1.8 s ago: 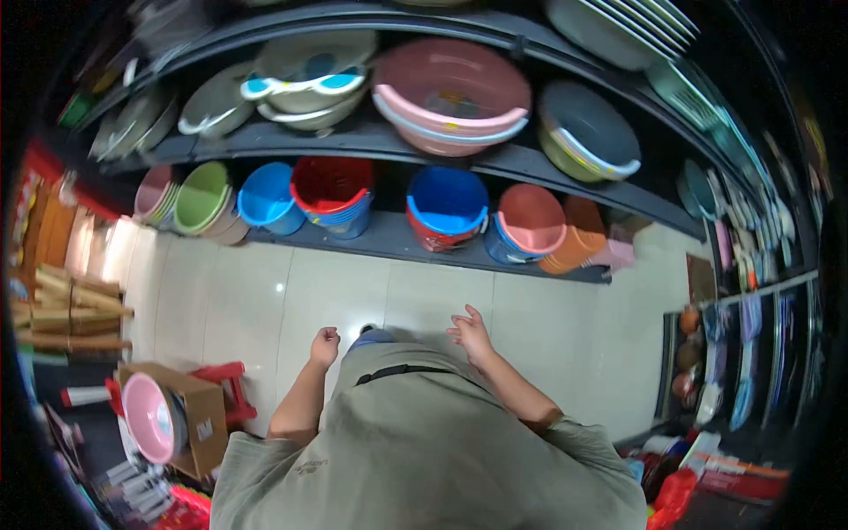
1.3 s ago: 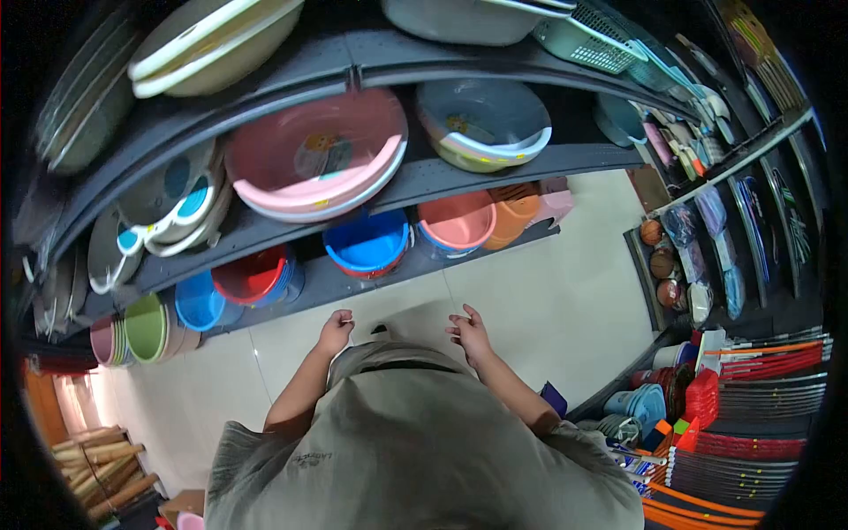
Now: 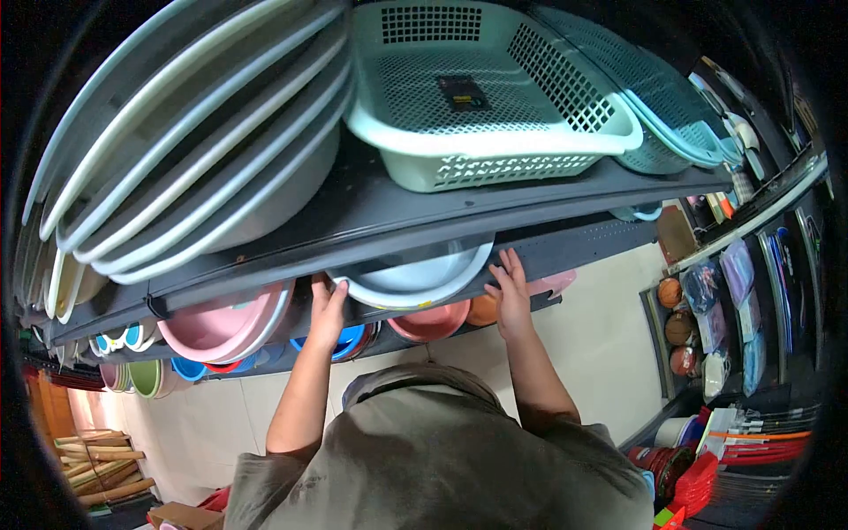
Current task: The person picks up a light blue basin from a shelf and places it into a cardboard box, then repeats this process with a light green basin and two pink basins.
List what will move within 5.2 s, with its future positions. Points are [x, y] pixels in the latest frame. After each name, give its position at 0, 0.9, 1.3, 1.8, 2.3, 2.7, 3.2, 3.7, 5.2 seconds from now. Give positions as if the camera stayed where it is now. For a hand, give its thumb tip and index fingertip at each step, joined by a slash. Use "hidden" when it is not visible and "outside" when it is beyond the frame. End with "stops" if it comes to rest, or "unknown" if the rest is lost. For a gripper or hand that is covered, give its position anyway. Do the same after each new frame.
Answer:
light blue plastic basin: [411, 269] [424, 282] [439, 291] [387, 368] outside outside outside outside outside
left hand: [343, 282]/[322, 260] [340, 275]/[333, 262] [346, 298]/[312, 265] [337, 437]/[269, 404] outside outside outside outside outside
right hand: [504, 268]/[511, 253] [486, 267]/[491, 241] [514, 271]/[518, 237] [535, 371]/[517, 309] [380, 528]/[353, 474] outside outside outside/[168, 519] outside

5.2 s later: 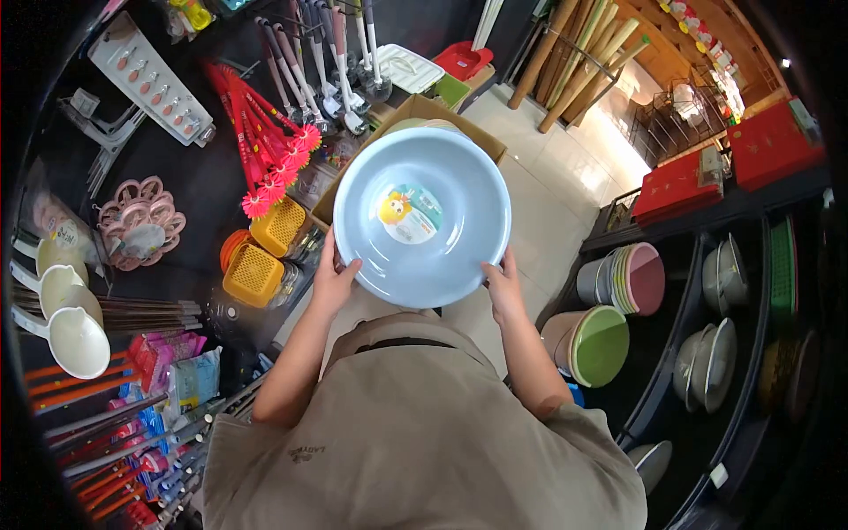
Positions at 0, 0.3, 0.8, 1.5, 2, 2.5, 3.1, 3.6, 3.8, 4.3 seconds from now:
light blue plastic basin: [421, 216] [421, 211] [412, 216] [428, 199] stops
left hand: [358, 263]/[337, 224] [366, 252]/[343, 220] [359, 255]/[341, 228] [368, 252]/[355, 231] [352, 278]/[354, 278] [422, 399]/[422, 394] [418, 510]/[418, 509] outside outside outside
right hand: [483, 265]/[496, 242] [477, 251]/[487, 229] [472, 260]/[476, 243] [446, 337]/[456, 333] [410, 374]/[407, 372] [363, 480]/[360, 480] [320, 510]/[315, 506] [324, 521]/[323, 514] outside outside

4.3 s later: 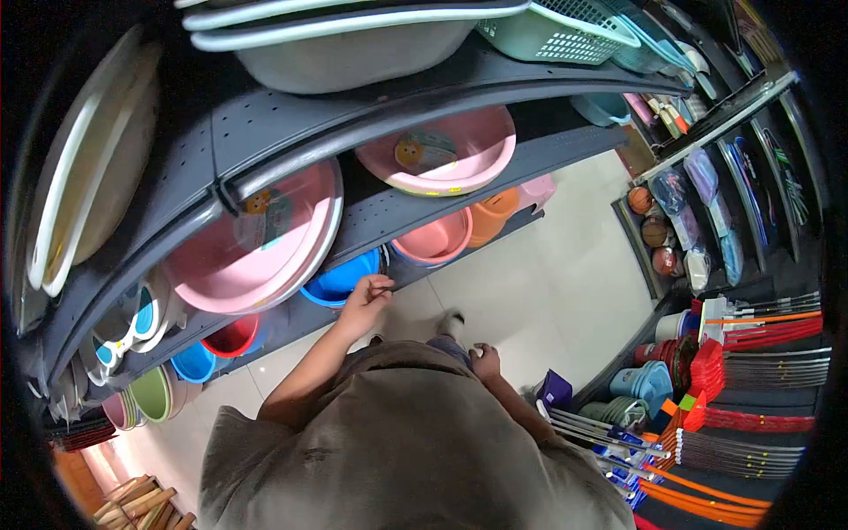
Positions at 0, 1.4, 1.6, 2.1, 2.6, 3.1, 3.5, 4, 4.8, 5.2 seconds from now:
pink plastic basin: [436, 150] [436, 150] [490, 183] [519, 163] [543, 293] outside outside outside outside outside
left hand: [386, 296]/[386, 281] [399, 166]/[388, 164] [410, 166]/[384, 167] [449, 178]/[395, 157] [495, 384]/[433, 367] outside outside outside outside outside
right hand: [470, 350]/[477, 347] [517, 146]/[509, 142] [517, 159]/[509, 151] [543, 143]/[536, 129] [632, 228]/[584, 174] [504, 499]/[441, 475] outside outside outside outside

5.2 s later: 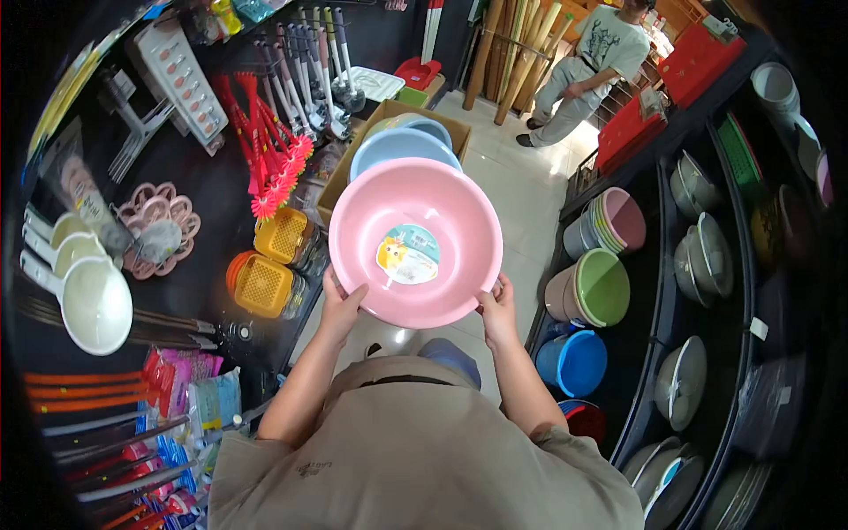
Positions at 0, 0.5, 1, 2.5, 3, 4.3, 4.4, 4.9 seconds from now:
pink plastic basin: [416, 242] [416, 180] [413, 191] [423, 177] stops
left hand: [367, 289]/[341, 264] [379, 218]/[352, 189] [388, 228]/[351, 211] [297, 284]/[296, 291] [338, 253]/[336, 255] [496, 391]/[498, 386] [512, 419]/[514, 415] [530, 522]/[532, 524]
right hand: [478, 290]/[494, 273] [469, 211]/[481, 195] [466, 217]/[467, 202] [428, 312]/[435, 309] [421, 381]/[429, 377] [392, 483]/[392, 483] [400, 494]/[403, 493] outside

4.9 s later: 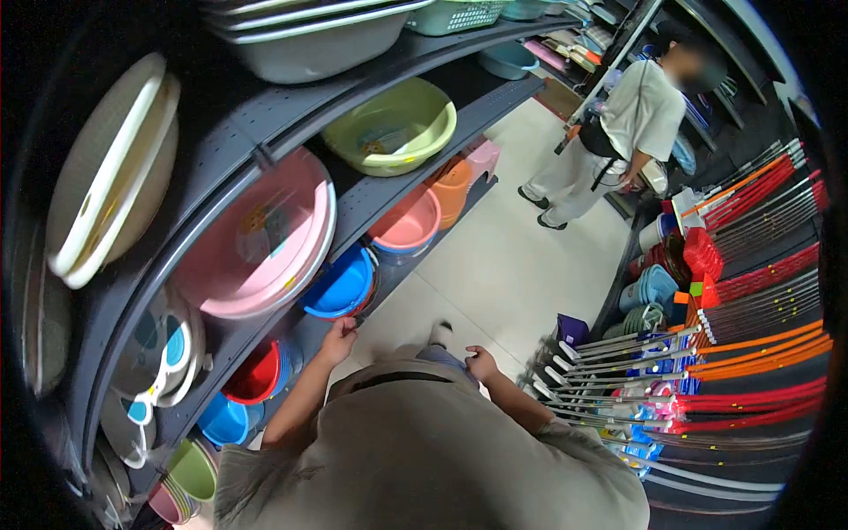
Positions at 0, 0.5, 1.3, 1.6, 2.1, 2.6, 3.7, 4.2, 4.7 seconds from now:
light green plastic basin: [390, 125] [390, 125] [429, 143] [428, 144] [445, 114] [481, 96] [528, 280] [522, 520] outside
left hand: [355, 334]/[353, 322] [394, 229]/[371, 209] [378, 161]/[368, 160] [371, 172]/[363, 171] [383, 136]/[370, 131] [427, 128]/[387, 118] [545, 370]/[472, 377] [559, 522]/outside outside
right hand: [467, 361]/[468, 349] [471, 163]/[467, 164] [454, 120]/[455, 110] [454, 118]/[453, 107] [472, 97]/[472, 83] [528, 88]/[516, 80] [585, 177]/[545, 164] [540, 446]/[472, 444] outside

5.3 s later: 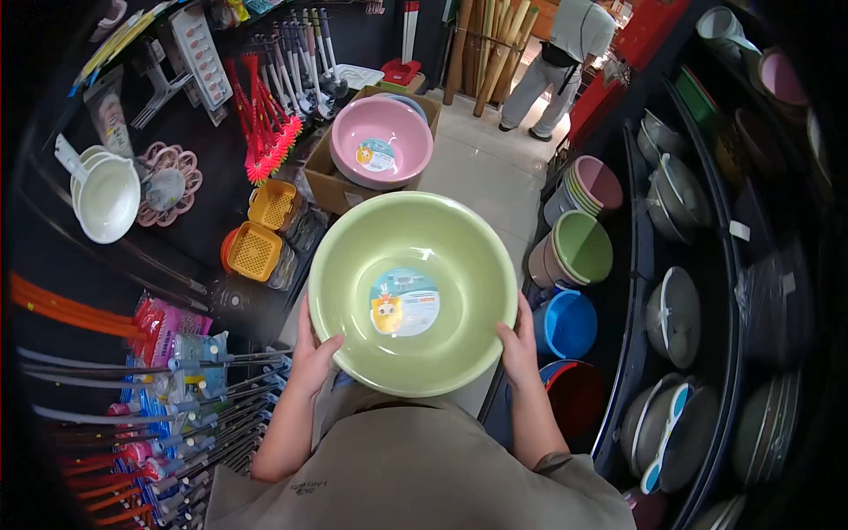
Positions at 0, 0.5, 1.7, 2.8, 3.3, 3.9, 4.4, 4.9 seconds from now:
light green plastic basin: [413, 293] [380, 168] [389, 126] [383, 133] [377, 144] [381, 135] stops
left hand: [339, 341]/[312, 291] [310, 182]/[299, 152] [350, 139]/[333, 117] [345, 155]/[328, 143] [342, 169]/[329, 167] [330, 195]/[329, 198] [366, 197]/[368, 198] [456, 320]/[459, 320]
right hand: [497, 324]/[514, 292] [441, 187]/[460, 168] [432, 147]/[439, 144] [429, 145]/[430, 146] [426, 163]/[436, 169] [424, 300]/[434, 310] [428, 300]/[438, 306] [364, 457]/[361, 461]

